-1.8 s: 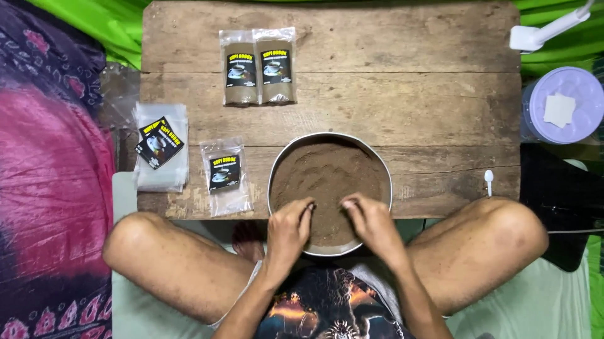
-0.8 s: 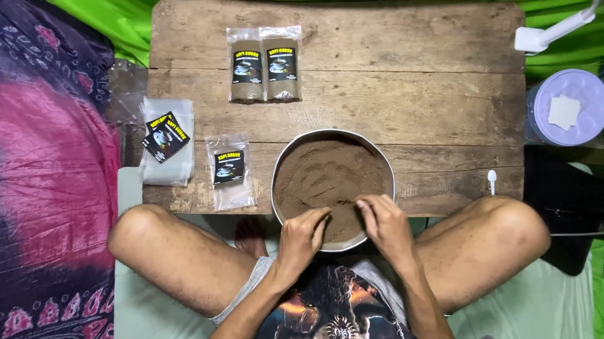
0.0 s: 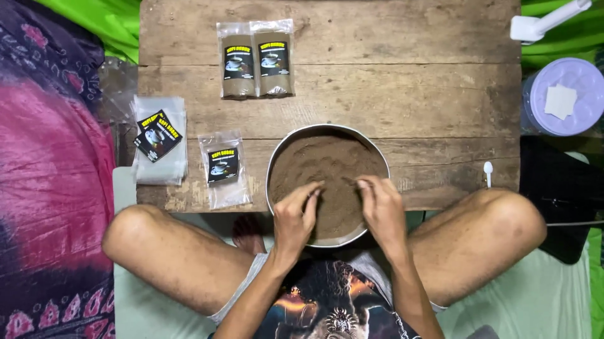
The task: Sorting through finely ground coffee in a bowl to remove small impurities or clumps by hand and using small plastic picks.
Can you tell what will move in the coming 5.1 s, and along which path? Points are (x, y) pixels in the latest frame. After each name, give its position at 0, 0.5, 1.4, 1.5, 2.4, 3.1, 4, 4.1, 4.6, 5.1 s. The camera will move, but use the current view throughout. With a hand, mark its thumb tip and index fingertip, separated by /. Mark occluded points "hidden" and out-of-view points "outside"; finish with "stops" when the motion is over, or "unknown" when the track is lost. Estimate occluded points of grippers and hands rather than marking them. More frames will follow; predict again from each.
small metal spoon: (354, 181) (327, 189) (347, 183) (342, 188) (347, 183) (339, 171) (329, 191) (353, 183) (339, 186) (348, 187)
small metal pick: (317, 190) (302, 186) (312, 206) (312, 200) (309, 186) (316, 190) (308, 189) (311, 194) (319, 204) (316, 200)
left hand: (315, 194)/(322, 185) (297, 193)/(303, 183) (307, 212)/(318, 203) (308, 205)/(319, 196) (303, 192)/(312, 184) (312, 193)/(322, 185) (303, 195)/(311, 185) (307, 201)/(314, 190) (325, 201)/(329, 194) (318, 199)/(320, 192)
right hand: (362, 186)/(358, 183) (336, 196)/(331, 193) (357, 193)/(350, 189) (350, 197)/(346, 195) (355, 195)/(350, 188) (348, 183)/(342, 178) (337, 201)/(334, 198) (362, 195)/(357, 191) (342, 193)/(344, 184) (350, 190)/(349, 186)

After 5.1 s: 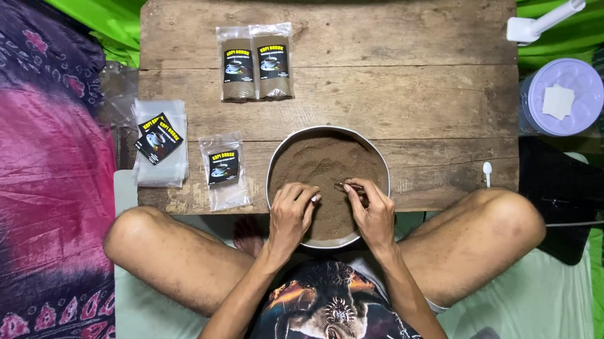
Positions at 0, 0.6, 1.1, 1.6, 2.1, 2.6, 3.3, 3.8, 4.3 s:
small metal spoon: (345, 186) (345, 178) (330, 173) (329, 178) (346, 182) (340, 176) (327, 177) stops
small metal pick: (314, 199) (312, 183) (305, 181) (306, 182) (306, 184) (302, 180) (306, 183) stops
left hand: (316, 198)/(318, 191) (309, 189)/(312, 182) (302, 184)/(305, 179) (303, 185)/(307, 180) (305, 185)/(308, 181) (301, 183)/(305, 179) (303, 185)/(309, 181) stops
right hand: (348, 188)/(347, 184) (356, 182)/(350, 176) (338, 179)/(332, 176) (339, 189)/(333, 184) (348, 187)/(342, 182) (351, 185)/(344, 181) (335, 188)/(329, 180) (340, 188)/(331, 182) (340, 184)/(331, 178)

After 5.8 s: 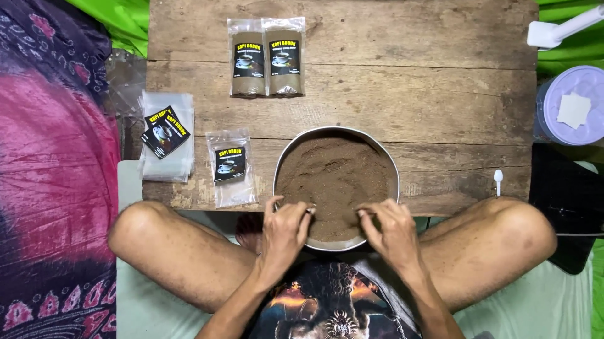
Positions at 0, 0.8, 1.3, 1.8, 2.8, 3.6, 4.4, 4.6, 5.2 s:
small metal spoon: (362, 212) (344, 214) (339, 232) (331, 222) (355, 192) (340, 184) (331, 204) (338, 188) (346, 195)
small metal pick: (311, 210) (306, 195) (317, 193) (306, 195) (314, 203) (313, 199) (316, 211) (314, 208) (319, 196)
left hand: (307, 215)/(310, 214) (303, 201)/(304, 200) (312, 198)/(315, 194) (302, 200)/(304, 195) (314, 205)/(311, 206) (313, 200)/(313, 197) (317, 211)/(320, 206) (313, 208)/(315, 207) (320, 198)/(321, 194)
right hand: (365, 216)/(362, 213) (355, 217)/(352, 213) (350, 235)/(348, 231) (331, 224)/(330, 222) (365, 197)/(362, 191) (351, 191)/(345, 185) (340, 210)/(335, 206) (347, 198)/(339, 193) (344, 198)/(341, 192)

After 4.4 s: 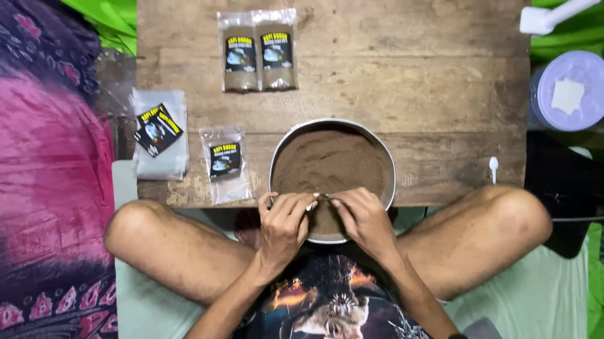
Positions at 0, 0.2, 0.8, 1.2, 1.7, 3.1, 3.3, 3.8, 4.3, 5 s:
small metal spoon: (327, 197) (333, 181) (341, 187) (345, 165) (346, 194) (348, 175) (330, 199) (331, 185) (339, 190) (345, 180)
small metal pick: (311, 204) (310, 201) (314, 190) (319, 188) (314, 190) (322, 186) (315, 194) (312, 191) (317, 200) (312, 192)
left hand: (313, 204)/(315, 199) (308, 201)/(310, 200) (315, 191)/(316, 187) (319, 191)/(320, 188) (312, 195)/(313, 194) (324, 185)/(321, 187) (321, 193)/(322, 193) (317, 193)/(318, 190) (319, 206)/(322, 201) (312, 194)/(311, 192)
right hand: (335, 203)/(330, 199) (342, 191)/(334, 186) (340, 191)/(337, 185) (356, 174)/(348, 168) (351, 202)/(347, 200) (349, 179)/(344, 176) (331, 204)/(329, 200) (335, 191)/(330, 187) (348, 199)/(341, 194) (355, 190)/(348, 186)

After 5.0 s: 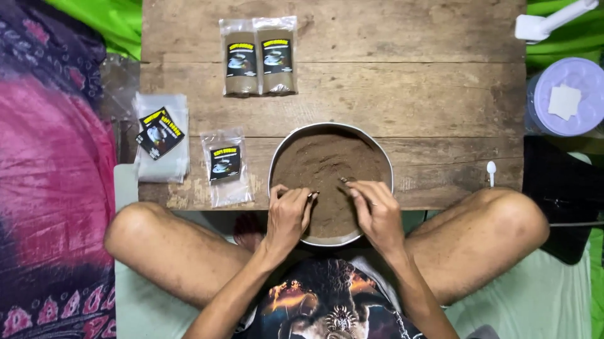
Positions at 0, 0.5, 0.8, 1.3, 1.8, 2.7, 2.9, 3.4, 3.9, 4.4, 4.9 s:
small metal spoon: (346, 183) (339, 188) (335, 196) (355, 209) (336, 178) (359, 168) (348, 191) (370, 197) (367, 181) (350, 173) (346, 198)
small metal pick: (313, 194) (313, 193) (315, 200) (309, 209) (306, 169) (314, 181) (319, 209) (308, 192) (305, 182) (324, 207) (324, 217)
left hand: (313, 196)/(312, 195) (315, 196)/(316, 194) (320, 199)/(317, 201) (307, 216)/(306, 216) (308, 174)/(309, 170) (311, 186)/(313, 184) (318, 213)/(319, 210) (305, 198)/(309, 191) (307, 188)/(309, 185) (324, 213)/(324, 213) (321, 221)/(320, 222)
right hand: (356, 193)/(349, 189) (349, 195)/(341, 191) (337, 200)/(332, 197) (356, 216)/(359, 211) (339, 185)/(338, 183) (361, 175)/(361, 172) (351, 199)/(354, 196) (370, 200)/(371, 198) (367, 184)/(368, 181) (354, 181)/(349, 175) (351, 211)/(348, 208)

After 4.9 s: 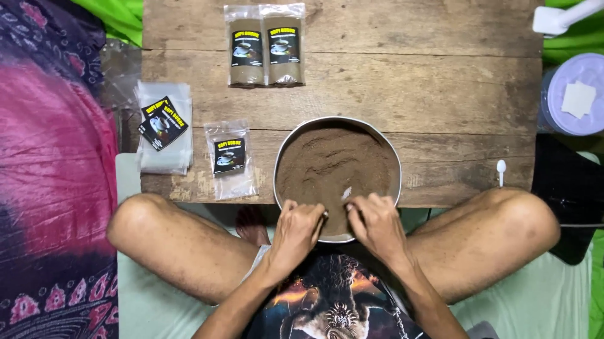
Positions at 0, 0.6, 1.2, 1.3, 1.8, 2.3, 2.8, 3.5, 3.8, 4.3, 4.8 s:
small metal spoon: (347, 196) (342, 186) (368, 207) (350, 211) (351, 199) (360, 205) (354, 195) (368, 176) (373, 162) (365, 169) (356, 173)
small metal pick: (325, 215) (305, 182) (305, 215) (317, 220) (313, 200) (318, 204) (333, 201) (332, 183) (326, 173) (323, 175) (318, 179)
left hand: (322, 218)/(320, 220) (300, 185)/(305, 181) (304, 220)/(304, 220) (308, 229)/(312, 227) (312, 206)/(312, 206) (316, 213)/(315, 212) (332, 205)/(332, 206) (332, 186)/(333, 178) (323, 180)/(326, 166) (324, 181)/(326, 171) (315, 183)/(317, 175)
right hand: (352, 209)/(349, 206) (351, 197)/(345, 192) (368, 212)/(368, 206) (351, 219)/(352, 214) (358, 209)/(354, 206) (361, 211)/(361, 209) (356, 199)/(353, 194) (371, 180)/(370, 174) (379, 169)/(376, 159) (370, 174)/(367, 165) (363, 178)/(354, 169)

